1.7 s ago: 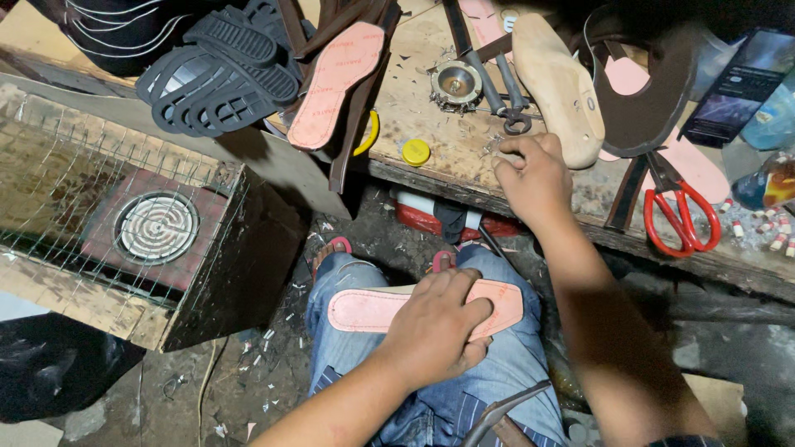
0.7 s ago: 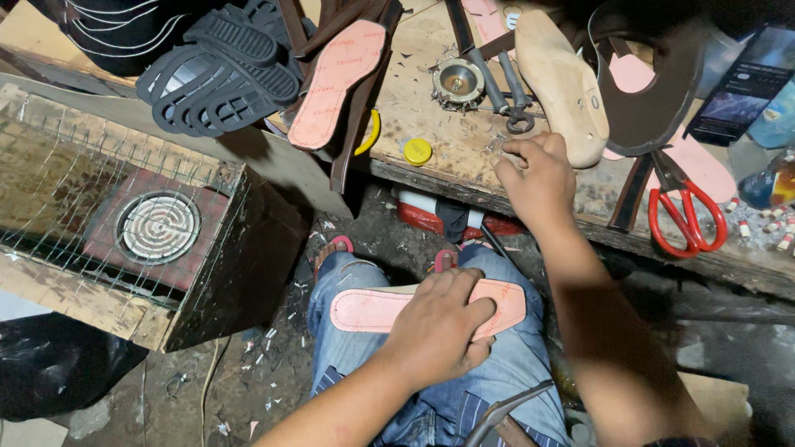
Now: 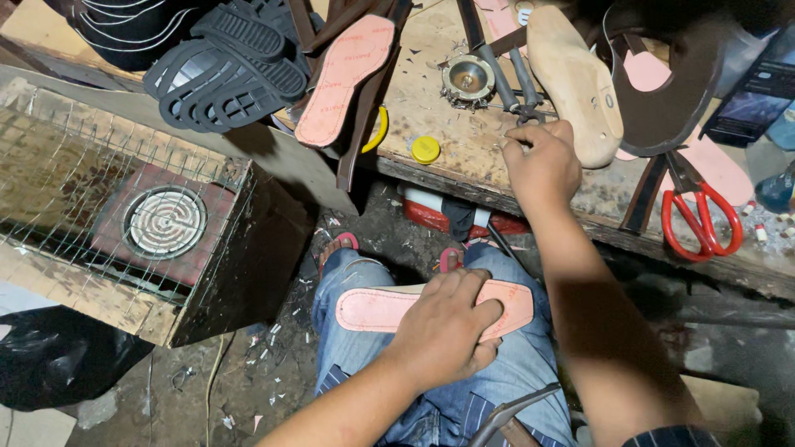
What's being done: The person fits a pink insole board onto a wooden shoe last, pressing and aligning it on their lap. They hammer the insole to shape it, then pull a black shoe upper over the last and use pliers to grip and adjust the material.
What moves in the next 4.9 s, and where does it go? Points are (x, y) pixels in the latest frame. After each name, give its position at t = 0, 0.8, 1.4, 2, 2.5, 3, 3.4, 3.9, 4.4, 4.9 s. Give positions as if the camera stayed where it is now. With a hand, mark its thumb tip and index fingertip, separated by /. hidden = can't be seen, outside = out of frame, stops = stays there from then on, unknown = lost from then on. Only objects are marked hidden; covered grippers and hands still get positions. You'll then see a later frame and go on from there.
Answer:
wooden-handled cobbler's hammer: (517, 431) (517, 431) (517, 431) (517, 431) (517, 431) (517, 431) (527, 446) (579, 367) (606, 376) (661, 395)
left hand: (490, 347)/(491, 312) (485, 348)/(486, 309) (485, 347)/(481, 305) (484, 346)/(481, 306) (484, 345)/(483, 305) (485, 343)/(482, 303) (481, 341)/(477, 299) stops
right hand: (507, 144)/(512, 138) (530, 242)/(525, 231) (510, 315)/(510, 306) (507, 312)/(510, 304) (502, 311)/(502, 309) (502, 313)/(504, 297) outside (560, 398)/(578, 348) (576, 403)/(580, 374) (549, 398)/(556, 365)

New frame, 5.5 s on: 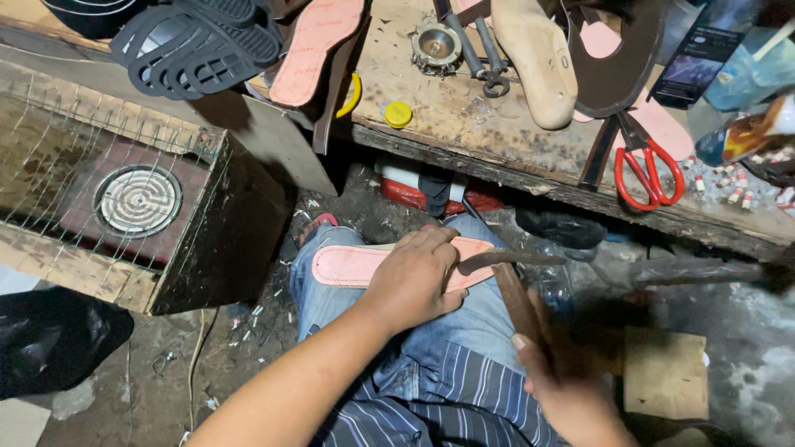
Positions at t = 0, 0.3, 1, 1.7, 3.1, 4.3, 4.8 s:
wooden-handled cobbler's hammer: (517, 302) (517, 356) (493, 381) stops
right hand: (518, 344)/(529, 304) (535, 400)/(528, 387) (473, 282)/(475, 270) (471, 270)/(478, 262) (472, 274)/(471, 260) (478, 271)/(479, 257) (478, 269)/(477, 252)

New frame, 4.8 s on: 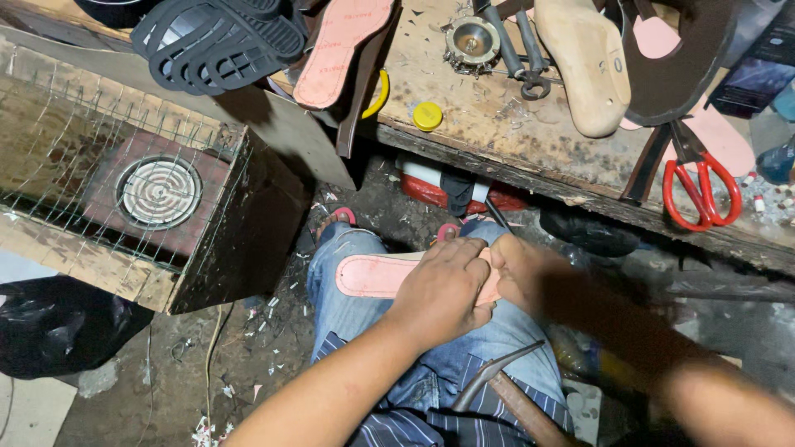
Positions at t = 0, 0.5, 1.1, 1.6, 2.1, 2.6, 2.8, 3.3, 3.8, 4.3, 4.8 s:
right hand: (502, 280)/(501, 262) (537, 123)/(535, 112) (535, 120)/(526, 114) (510, 135)/(513, 125) (506, 124)/(512, 117) (539, 211)/(528, 207) (528, 265)/(517, 260) (511, 277)/(509, 270) stops

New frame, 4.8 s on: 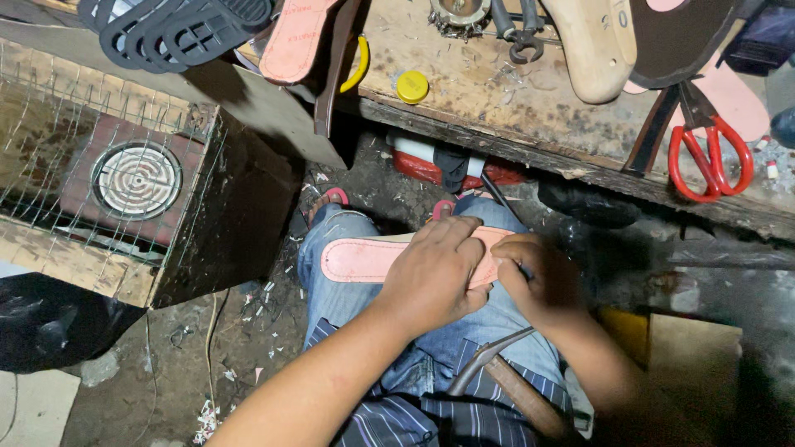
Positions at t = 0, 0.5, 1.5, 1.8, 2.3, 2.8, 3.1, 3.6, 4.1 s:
wooden shoe last with pink insole: (419, 257) (419, 257) (417, 254) (419, 254) (420, 254) (417, 255) (413, 248) (483, 338) (454, 326)
wooden-handled cobbler's hammer: (515, 385) (515, 385) (510, 380) (569, 344) (550, 309) (577, 317) (523, 384) stops
left hand: (478, 292)/(474, 254) (480, 292)/(474, 253) (476, 287)/(471, 248) (478, 288)/(473, 247) (476, 288)/(473, 249) (475, 292)/(468, 248) (477, 290)/(474, 228) (466, 336)/(515, 245) (463, 321)/(466, 259)
right hand: (504, 260)/(501, 252) (508, 260)/(507, 255) (540, 385)/(547, 374) (559, 391)/(565, 365) (533, 344)/(545, 333) (552, 360)/(546, 346) (544, 426)/(539, 398) (459, 413)/(462, 327) (456, 412)/(474, 311)

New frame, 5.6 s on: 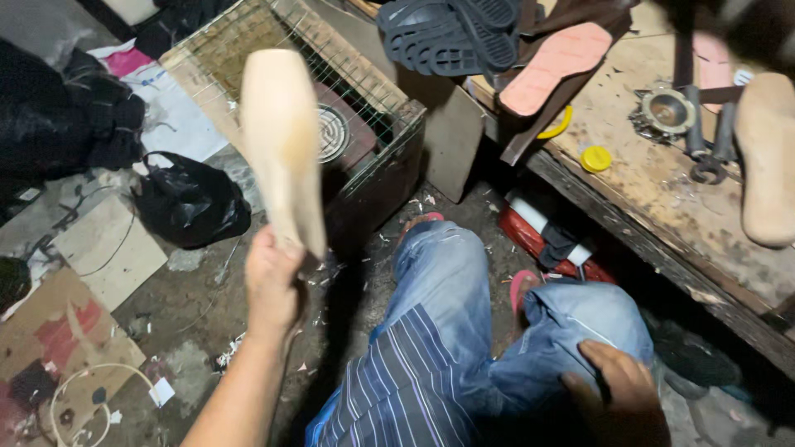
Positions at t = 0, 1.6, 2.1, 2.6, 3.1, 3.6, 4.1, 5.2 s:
wooden shoe last with pink insole: (283, 149) (304, 131) (303, 138) (251, 205) (390, 234) (505, 310) (505, 307) (529, 313)
black shoe upper with brown lining: outside outside outside outside outside outside outside (590, 349)
left hand: (297, 246)/(295, 226) (299, 148)/(288, 142) (293, 161)/(295, 158) (248, 214)/(257, 213) (331, 306)/(345, 267) (450, 317)/(471, 270) (450, 295)/(453, 262) (485, 283)/(510, 272)

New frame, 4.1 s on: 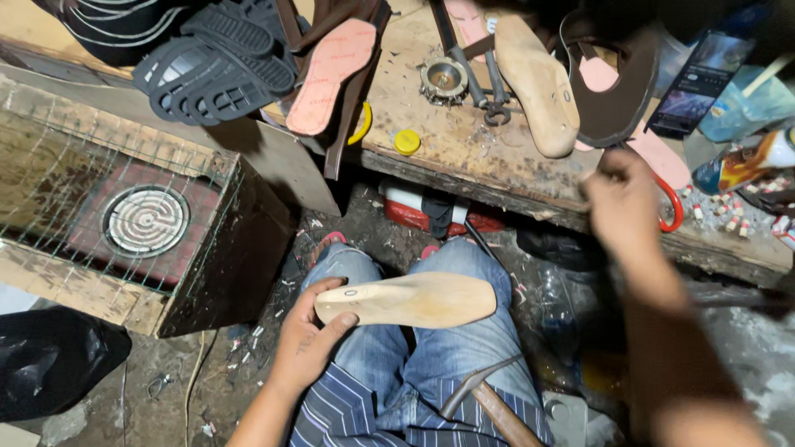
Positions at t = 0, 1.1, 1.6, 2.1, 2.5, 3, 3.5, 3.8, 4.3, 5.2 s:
wooden shoe last with pink insole: (406, 302) (410, 307) (410, 307) (410, 307) (411, 302) (405, 300) (389, 295) (384, 293) (404, 298) (404, 298)
black shoe upper with brown lining: (614, 94) (465, 314) (439, 321) (684, 167) (607, 87) (610, 117) stops
black shoe upper with brown lining: outside outside outside outside outside outside outside outside outside (488, 378)
left hand: (352, 318)/(342, 284) (353, 305)/(383, 276) (389, 399)/(372, 302) (342, 337)/(301, 290) (368, 323)/(321, 277) (354, 322)/(316, 278) (344, 317)/(304, 271) (339, 318)/(299, 273) (379, 350)/(368, 308) (397, 424)/(382, 329)
right hand: (582, 175)/(595, 163) (547, 331)/(540, 312) (531, 314)/(525, 286) (729, 195)/(714, 184) (592, 174)/(604, 150) (643, 402)/(651, 389) outside outside (746, 409)/(769, 406) (550, 333)/(537, 322)

